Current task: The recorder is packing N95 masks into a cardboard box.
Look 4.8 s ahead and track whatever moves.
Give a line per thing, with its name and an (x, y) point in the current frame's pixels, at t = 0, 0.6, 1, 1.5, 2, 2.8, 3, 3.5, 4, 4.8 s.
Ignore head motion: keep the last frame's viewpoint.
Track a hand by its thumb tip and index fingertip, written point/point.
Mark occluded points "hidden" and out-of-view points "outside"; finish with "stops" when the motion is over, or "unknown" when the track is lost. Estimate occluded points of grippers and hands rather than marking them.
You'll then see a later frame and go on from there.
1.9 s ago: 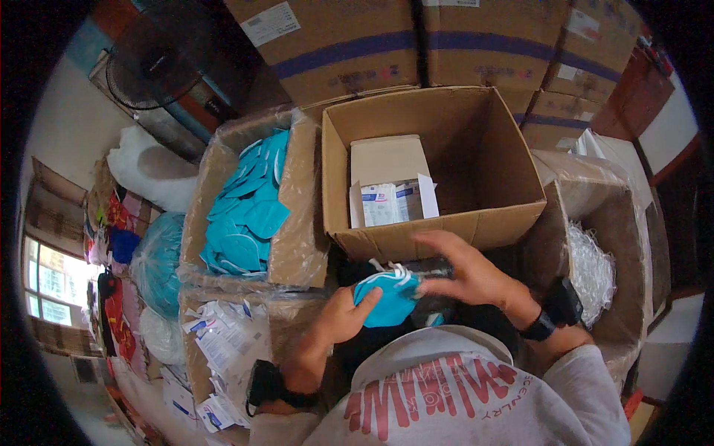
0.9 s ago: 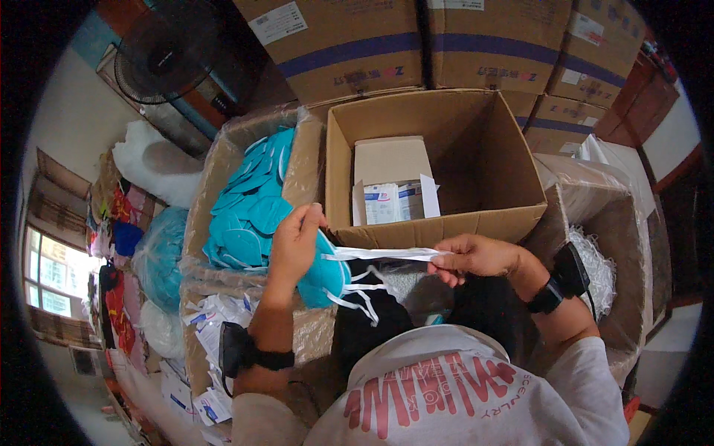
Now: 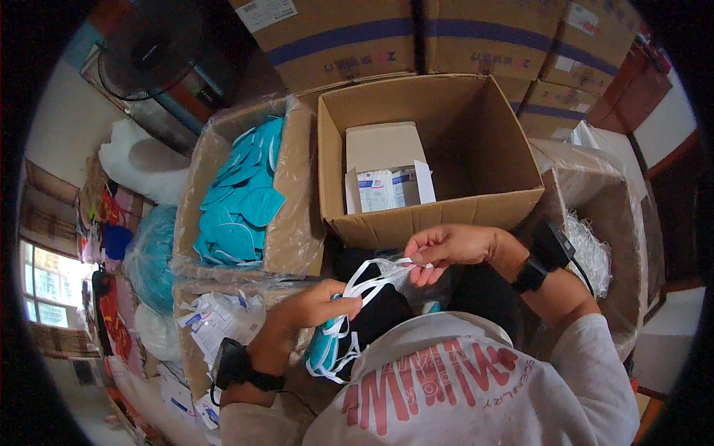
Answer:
stack of teal N95 masks: (328, 346) (365, 310) (369, 363) (354, 300) (339, 228) (310, 235) (307, 229) (263, 225) (365, 326) (359, 345)
left hand: (359, 304)/(352, 318) (380, 267)/(380, 258) (429, 338)/(423, 348) (412, 352)/(403, 350) (297, 163)/(311, 174) (276, 153)/(287, 172) (276, 149)/(286, 167) (215, 166)/(232, 179) (401, 294)/(392, 288) (419, 347)/(416, 341)
right hand: (415, 255)/(405, 264) (386, 291)/(389, 286) (438, 342)/(439, 334) (547, 269)/(545, 272) (406, 200)/(397, 217) (382, 256)/(372, 278) (376, 263)/(374, 281) (394, 259)/(381, 279) (394, 283)/(398, 274) (494, 346)/(492, 345)

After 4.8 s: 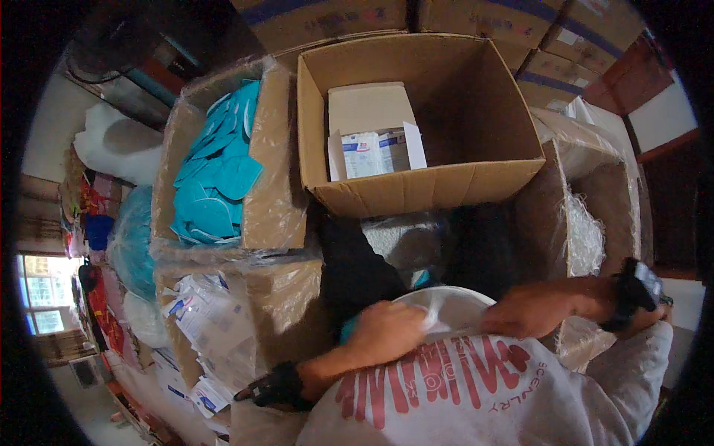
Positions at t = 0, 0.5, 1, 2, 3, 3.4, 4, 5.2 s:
stack of teal N95 masks: (350, 329) (350, 306) (331, 273) (358, 264) (325, 201) (314, 207) (335, 166) hidden
left hand: (415, 329)/(412, 322) (376, 252)/(369, 247) (307, 200)/(322, 210) (305, 181)/(336, 208) (260, 134)/(291, 158) (257, 147)/(282, 161) (299, 102)/(325, 128) (206, 143)/(201, 140)
right hand: (497, 330)/(493, 328) (429, 241)/(428, 242) (401, 257)/(390, 253) (325, 202)/(321, 220) (352, 165)/(334, 162) (353, 221)/(366, 218) (302, 249)/(327, 244) (607, 198)/(611, 197)

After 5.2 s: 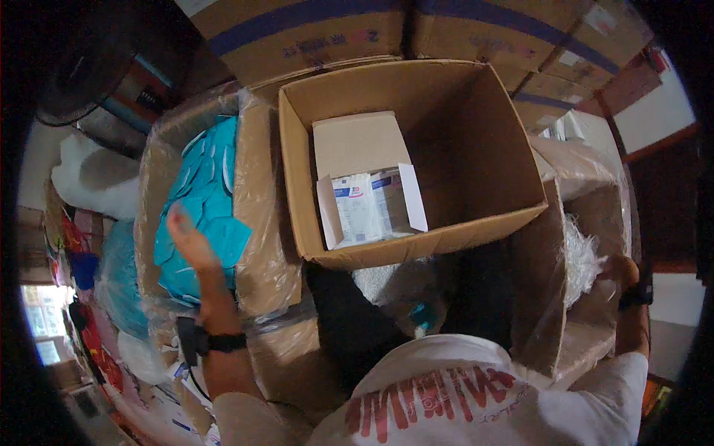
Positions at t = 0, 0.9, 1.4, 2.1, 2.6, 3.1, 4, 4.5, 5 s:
white printed mask pouch: (356, 207) (348, 206) (360, 170) (400, 355) (393, 400) (342, 373) (349, 368) (354, 355) (198, 333)
teal N95 mask: hidden hidden hidden hidden hidden (344, 316) (356, 324) (338, 316) (455, 128)
left hand: (184, 211)/(178, 204) (340, 234)/(336, 232) (332, 221)/(330, 222) (406, 304)/(396, 293) (395, 332)/(391, 337) (301, 285)/(312, 296) (295, 315)/(298, 307) (298, 311)/(308, 306) (174, 372)/(168, 365)
right hand: (603, 234)/(606, 230) (359, 202)/(365, 199) (388, 156)/(387, 155) (421, 304)/(416, 285) (415, 351)/(423, 335) (421, 386)/(432, 371) (382, 339)/(368, 317) (359, 312)/(356, 297) (483, 151)/(470, 144)

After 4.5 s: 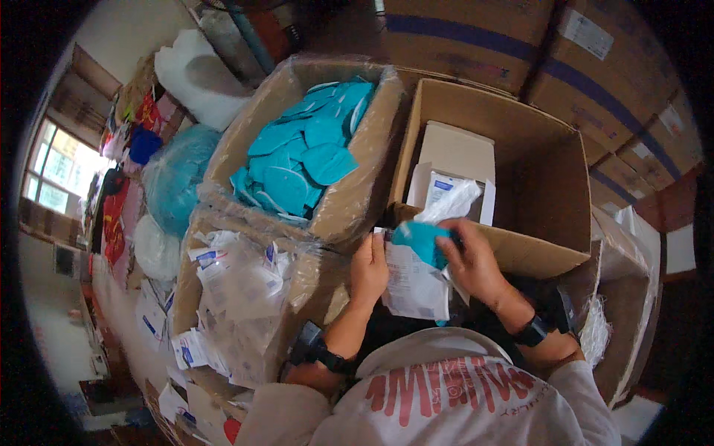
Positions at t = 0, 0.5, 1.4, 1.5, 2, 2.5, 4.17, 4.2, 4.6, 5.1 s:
white printed mask pouch: (415, 284) (250, 229) hidden hidden hidden hidden hidden hidden hidden hidden
teal N95 mask: (422, 241) (548, 149) (541, 196) (529, 196) (578, 248) (464, 239) (388, 252) (387, 254) (413, 344) (396, 360)
teal N95 mask: hidden (521, 171) (505, 215) (487, 215) (417, 197) (431, 248) hidden hidden hidden hidden
left hand: (378, 235)/(384, 239) (204, 247)/(201, 240) (299, 270)/(305, 269) (382, 275)/(388, 267) (403, 188)/(392, 158) (424, 196)/(442, 205) (413, 184)/(404, 190) (413, 189)/(403, 192) (464, 302)/(470, 297) (457, 332)/(453, 342)
right hand: (441, 243)/(443, 231) (562, 170)/(554, 165) (566, 210)/(560, 199) (553, 217)/(546, 204) (589, 257)/(593, 247) (494, 251)/(482, 247) (508, 274)/(497, 286) (510, 276)/(499, 288) (468, 296)/(458, 291) (463, 337)/(456, 344)

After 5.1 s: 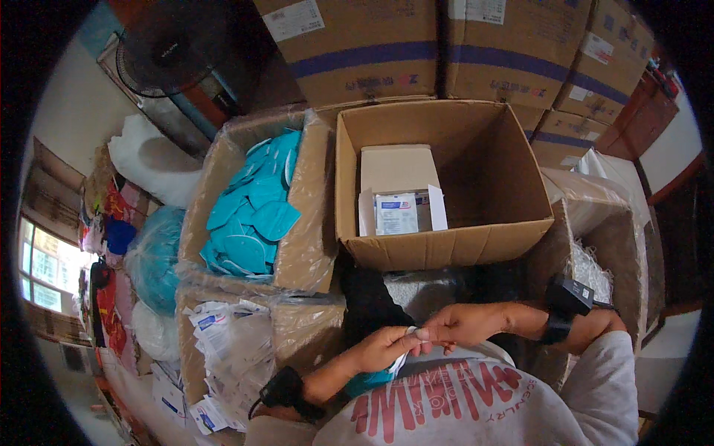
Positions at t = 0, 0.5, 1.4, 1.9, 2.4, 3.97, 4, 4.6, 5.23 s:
teal N95 mask: (370, 379) (356, 345) (314, 353) (352, 274) (281, 258) (350, 361) (357, 361) (365, 378) (368, 380)
left hand: (421, 340)/(425, 350) (415, 338)/(408, 333) (311, 311)/(312, 320) (319, 191)/(337, 210) (234, 190)/(252, 202) (386, 319)/(380, 326) (384, 314)/(380, 323) (409, 339)/(403, 352) (425, 370)/(426, 373)
right hand: (423, 344)/(425, 351) (421, 335)/(424, 351) (520, 288)/(528, 300) (405, 295)/(385, 281) (426, 299)/(431, 320) (402, 310)/(406, 301) (404, 308)/(410, 298) (415, 350)/(410, 344) (479, 357)/(482, 359)

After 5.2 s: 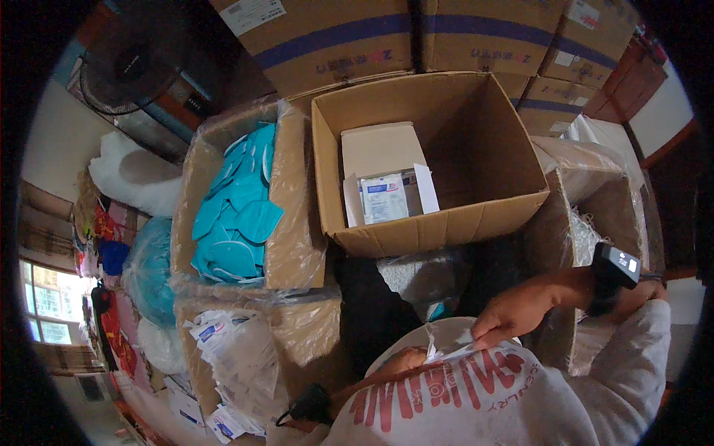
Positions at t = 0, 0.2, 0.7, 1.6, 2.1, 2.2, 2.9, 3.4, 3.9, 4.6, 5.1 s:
teal N95 mask: (371, 377) (372, 378) (375, 378) (362, 313) (334, 243) (283, 248) (340, 266) (292, 249) (197, 220) hidden hidden
white elastic mask straps: hidden hidden hidden (374, 287) (395, 298) (376, 274) (370, 238) (514, 187) hidden hidden hidden
left hand: (429, 361)/(431, 363) (426, 362)/(429, 364) (411, 341)/(408, 343) (340, 244)/(349, 259) (283, 196)/(302, 211) (231, 216)/(256, 217) (291, 213)/(311, 223) (232, 238)/(253, 234) (162, 229)/(168, 234) (265, 178)/(250, 173) (370, 200)/(375, 203)
right hand: (483, 349)/(486, 348) (519, 315)/(523, 316) (511, 275)/(512, 284) (385, 288)/(384, 281) (344, 347)/(354, 330) (347, 308)/(346, 303) (347, 264)/(348, 257) (512, 214)/(496, 204) (549, 194)/(550, 192) (395, 191)/(420, 191) (386, 191)/(400, 187)

